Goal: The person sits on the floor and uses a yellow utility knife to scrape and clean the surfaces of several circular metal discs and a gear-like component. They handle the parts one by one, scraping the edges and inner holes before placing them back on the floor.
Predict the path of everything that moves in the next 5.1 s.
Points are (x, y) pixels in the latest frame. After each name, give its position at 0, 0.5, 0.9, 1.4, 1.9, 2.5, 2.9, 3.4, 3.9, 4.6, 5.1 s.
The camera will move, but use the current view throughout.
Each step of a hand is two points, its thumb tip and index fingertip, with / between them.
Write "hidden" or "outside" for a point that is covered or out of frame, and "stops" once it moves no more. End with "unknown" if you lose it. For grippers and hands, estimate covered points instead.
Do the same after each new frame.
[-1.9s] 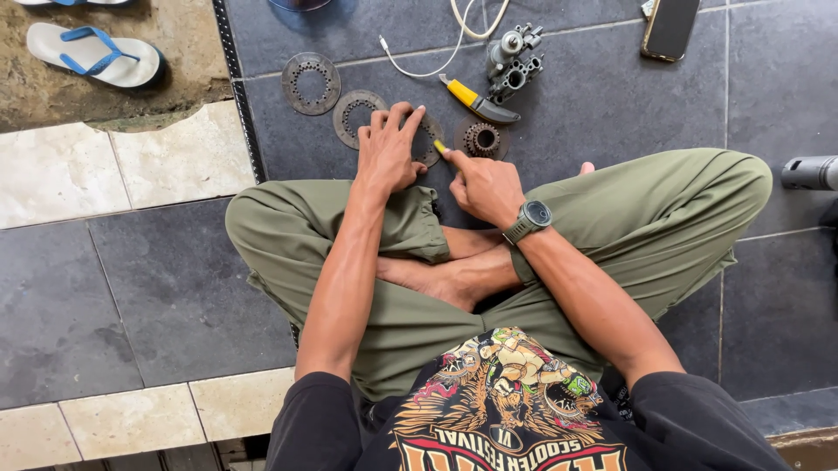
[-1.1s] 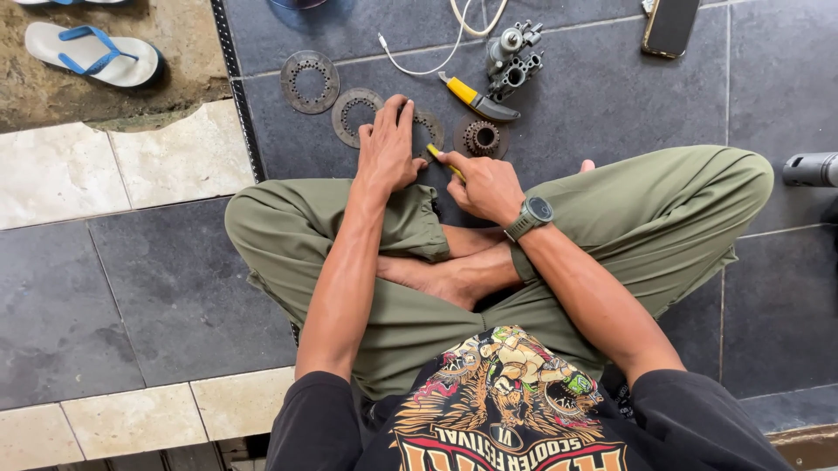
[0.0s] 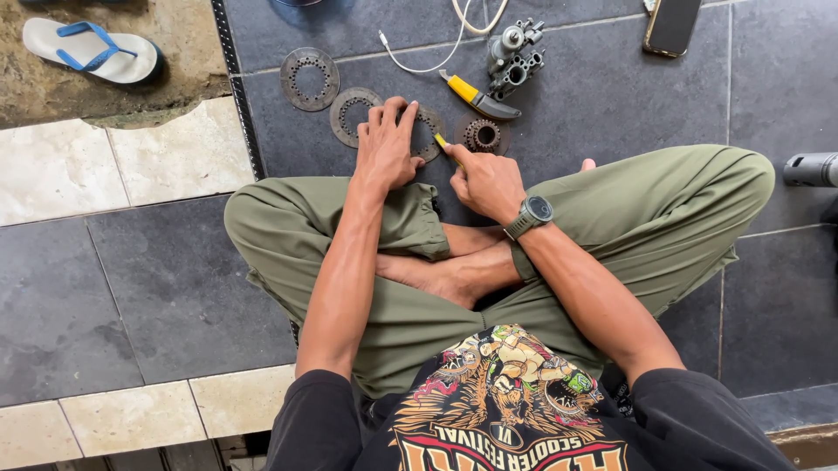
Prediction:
right hand: (461, 170)/(448, 154) (457, 175)/(446, 160) (461, 169)/(449, 152) (460, 167)/(447, 149) (461, 168)/(445, 147) (462, 167)/(448, 144) (462, 169)/(448, 142) (463, 171)/(448, 144) (461, 163)/(450, 145) (463, 165)/(448, 140) (463, 165)/(447, 137)

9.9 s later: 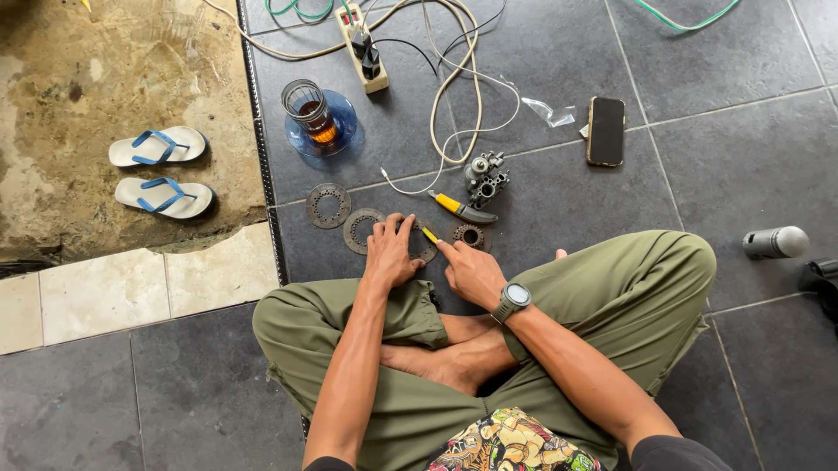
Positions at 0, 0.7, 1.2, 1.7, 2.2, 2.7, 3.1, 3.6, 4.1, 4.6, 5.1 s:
left hand: (422, 266)/(411, 219) (422, 264)/(411, 219) (422, 265)/(410, 219) (423, 265)/(411, 219) (424, 267)/(411, 220) (423, 265)/(410, 220) (423, 265)/(411, 219) (424, 265)/(411, 219) (425, 268)/(410, 220) (427, 271)/(411, 224) (413, 241)/(413, 223)

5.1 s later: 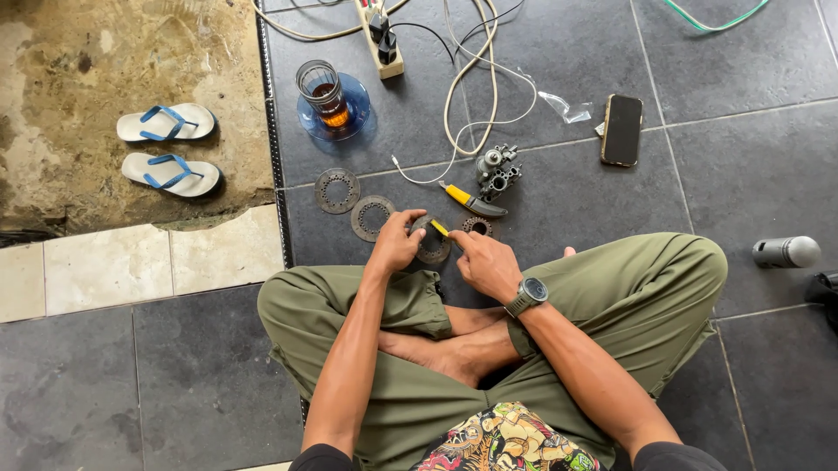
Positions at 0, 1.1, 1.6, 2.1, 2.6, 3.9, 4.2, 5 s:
slim yellow utility knife: (443, 230) (490, 244) (488, 245) (487, 246) (486, 248) (491, 246) (490, 245) (487, 251)
toothed metal ring disc: (429, 241) (458, 259) stops
left hand: (423, 230)/(423, 212) (424, 238)/(445, 237) (429, 242)/(459, 227) stops
right hand: (467, 255)/(453, 236) (480, 249)/(474, 241) (475, 248)/(475, 242) (473, 249)/(475, 244) (473, 252)/(475, 249) stops

